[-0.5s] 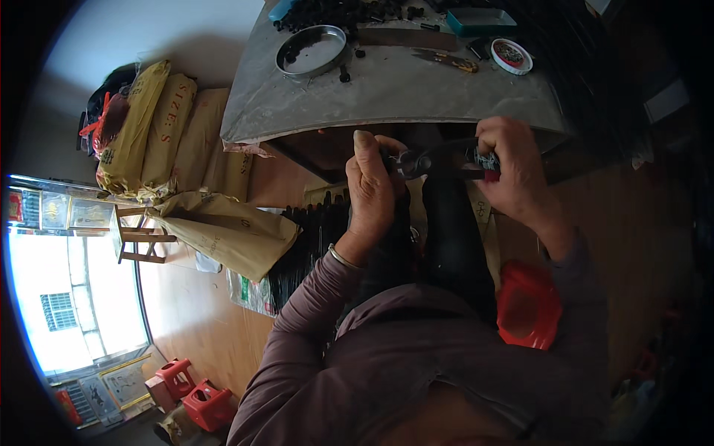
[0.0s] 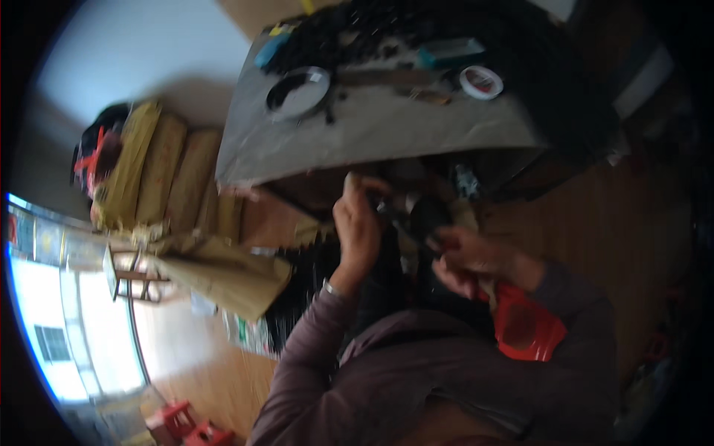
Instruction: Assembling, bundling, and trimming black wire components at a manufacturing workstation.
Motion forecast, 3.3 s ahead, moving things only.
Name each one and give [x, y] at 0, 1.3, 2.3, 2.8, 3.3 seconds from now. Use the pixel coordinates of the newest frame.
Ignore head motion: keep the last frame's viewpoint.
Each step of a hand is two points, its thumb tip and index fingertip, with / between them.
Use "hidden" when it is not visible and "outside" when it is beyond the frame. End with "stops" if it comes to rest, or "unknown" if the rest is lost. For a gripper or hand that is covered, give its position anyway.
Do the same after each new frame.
red and black handled pliers: [426, 235] [427, 239] [412, 242] [459, 68] [479, 58]
black wire component bundle: [373, 201] [372, 223] [364, 218] [358, 212] [365, 214]
left hand: [347, 175]/[386, 190] [344, 190]/[388, 213] [335, 187]/[378, 208] [335, 183]/[376, 208] [342, 187]/[382, 209]
right hand: [437, 254]/[437, 240] [436, 263]/[436, 269] [430, 245]/[438, 248] [470, 78]/[476, 74] [476, 69]/[483, 71]

